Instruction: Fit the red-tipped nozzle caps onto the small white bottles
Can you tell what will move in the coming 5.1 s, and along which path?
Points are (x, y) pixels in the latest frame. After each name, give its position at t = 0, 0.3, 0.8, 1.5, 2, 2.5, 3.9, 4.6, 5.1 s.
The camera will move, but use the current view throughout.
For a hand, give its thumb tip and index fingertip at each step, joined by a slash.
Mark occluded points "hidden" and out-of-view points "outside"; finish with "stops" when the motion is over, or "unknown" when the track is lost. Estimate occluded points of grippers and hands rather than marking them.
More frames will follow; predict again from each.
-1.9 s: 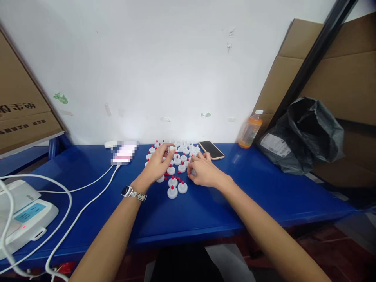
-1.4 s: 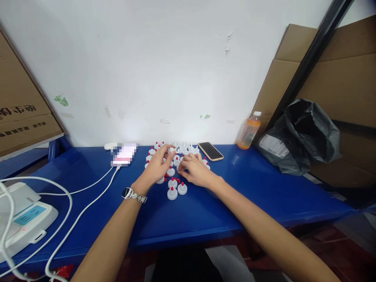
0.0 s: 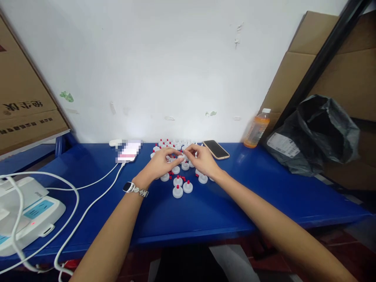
white plastic nozzle cap: (180, 154) (173, 156) (177, 157) (202, 172) (204, 177) stops
white plastic nozzle cap: hidden hidden hidden hidden (192, 147) (184, 152) (180, 146) (174, 143) (171, 150)
left hand: (183, 159)/(182, 156) (172, 150)/(172, 152) (178, 154)/(176, 157) (181, 156)/(179, 159) (181, 155)/(180, 158) (188, 158)/(186, 148) (183, 148)/(183, 146) (179, 147)/(179, 143) (170, 148)/(170, 152)
right hand: (184, 151)/(184, 156) (179, 156)/(178, 160) (182, 160)/(181, 164) (196, 174)/(199, 172) (193, 147)/(193, 145) (190, 148)/(190, 149) (188, 143)/(189, 145) (181, 136)/(186, 148) (175, 153)/(176, 154)

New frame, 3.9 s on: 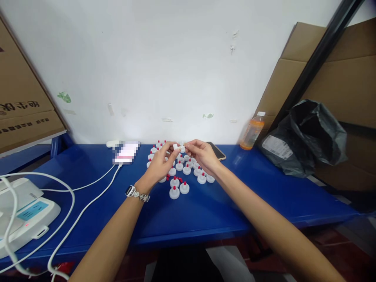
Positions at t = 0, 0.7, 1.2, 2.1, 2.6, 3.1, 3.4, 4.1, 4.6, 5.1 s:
white plastic nozzle cap: (177, 147) (171, 145) (168, 151) hidden hidden hidden hidden hidden hidden hidden
white plastic nozzle cap: hidden hidden hidden hidden hidden hidden hidden hidden (185, 149) (176, 145)
left hand: (180, 149)/(181, 148) (176, 148)/(176, 144) (168, 150)/(167, 153) (179, 152)/(180, 149) (176, 150)/(178, 150) (181, 151)/(181, 152) (184, 152)/(183, 153) (182, 149)/(183, 143) (175, 149)/(175, 151) (169, 149)/(168, 147)
right hand: (185, 145)/(186, 147) (178, 137)/(183, 150) (172, 154)/(174, 155) (184, 148)/(184, 152) (180, 179)/(184, 179) (187, 151)/(188, 153) (189, 151)/(189, 153) (187, 144)/(189, 154) (184, 150)/(186, 151) (177, 141)/(177, 143)

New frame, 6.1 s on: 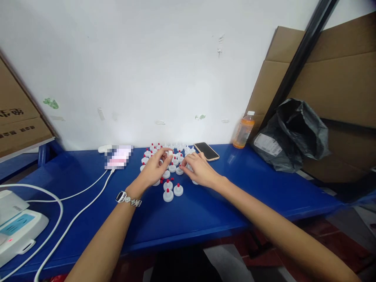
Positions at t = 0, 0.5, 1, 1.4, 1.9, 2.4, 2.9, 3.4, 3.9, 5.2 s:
white plastic nozzle cap: (170, 154) (169, 150) (168, 149) (168, 145) hidden hidden hidden hidden hidden hidden
white plastic nozzle cap: hidden hidden hidden hidden hidden (170, 144) (164, 152) (163, 152) (169, 153) (169, 154)
small red nozzle tip: (180, 166) (175, 149) hidden hidden hidden hidden hidden hidden hidden hidden
left hand: (173, 155)/(174, 152) (170, 152)/(172, 150) (170, 151)/(172, 147) (169, 151)/(166, 143) (164, 154)/(165, 156) (164, 155)/(164, 154) (170, 153)/(171, 152) (168, 152)/(169, 153) (173, 154)/(173, 158) (172, 151)/(174, 156)
right hand: (180, 167)/(183, 168) (175, 148)/(178, 150) (174, 142)/(178, 156) (177, 138)/(180, 149) (172, 148)/(174, 150) (172, 141)/(172, 143) (175, 162)/(174, 164) (174, 167)/(175, 168) (177, 151)/(182, 156) (176, 155)/(179, 158)

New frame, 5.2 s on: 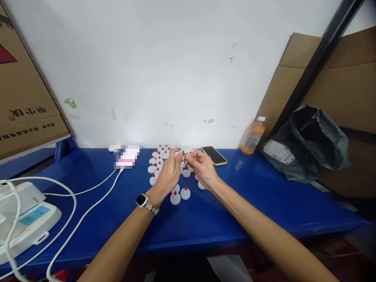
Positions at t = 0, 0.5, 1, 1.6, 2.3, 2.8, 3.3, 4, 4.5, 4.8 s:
white plastic nozzle cap: (179, 156) (185, 172) (186, 173) (186, 173) hidden hidden hidden hidden hidden hidden
white plastic nozzle cap: hidden hidden (174, 147) (171, 153) (170, 155) (175, 154) (176, 156) (176, 148) hidden hidden
left hand: (182, 153)/(184, 158) (163, 145)/(170, 152) (163, 148)/(168, 155) (173, 151)/(175, 150) (169, 149)/(173, 154) (174, 151)/(178, 156) (172, 150)/(179, 155) (161, 148)/(163, 152) (169, 152)/(169, 159) (172, 154)/(171, 155)
right hand: (186, 157)/(188, 160) (187, 176)/(191, 178) (173, 147)/(174, 143) (177, 151)/(176, 153) (177, 175)/(176, 176) (180, 154)/(184, 157) (179, 154)/(186, 158) (177, 144)/(176, 145) (185, 148)/(185, 147) (183, 144)/(185, 146)

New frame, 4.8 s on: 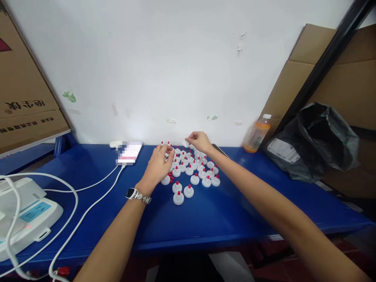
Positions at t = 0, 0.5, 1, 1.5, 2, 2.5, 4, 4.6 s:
white plastic nozzle cap: (186, 143) (176, 151) (170, 152) (178, 151) (180, 150) (182, 153) (168, 148) (168, 148)
right hand: (186, 140)/(188, 143) (182, 150)/(182, 155) (173, 179)/(174, 179) (186, 153)/(187, 155) (187, 152)/(189, 154) (187, 151)/(191, 154) (176, 160)/(177, 161) (175, 176)/(175, 179)

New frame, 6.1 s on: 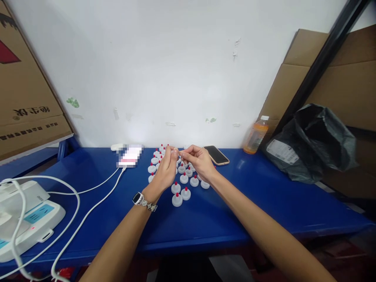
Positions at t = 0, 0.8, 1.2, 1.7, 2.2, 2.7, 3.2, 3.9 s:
white plastic nozzle cap: (177, 154) (187, 152) hidden hidden hidden hidden hidden hidden
white plastic nozzle cap: hidden hidden (186, 146) (165, 149) (163, 150) (173, 152) (175, 153) (182, 149)
left hand: (177, 150)/(179, 156) (178, 155)/(179, 160) (175, 154)/(176, 159) (167, 147)/(168, 148) (167, 148)/(168, 150) (174, 151)/(176, 156) stops
right hand: (180, 154)/(184, 156) (187, 148)/(187, 150) (186, 145)/(186, 144) (172, 155)/(171, 158) (168, 175)/(171, 176) (179, 152)/(181, 154) (178, 152)/(183, 155) (184, 146)/(183, 147)

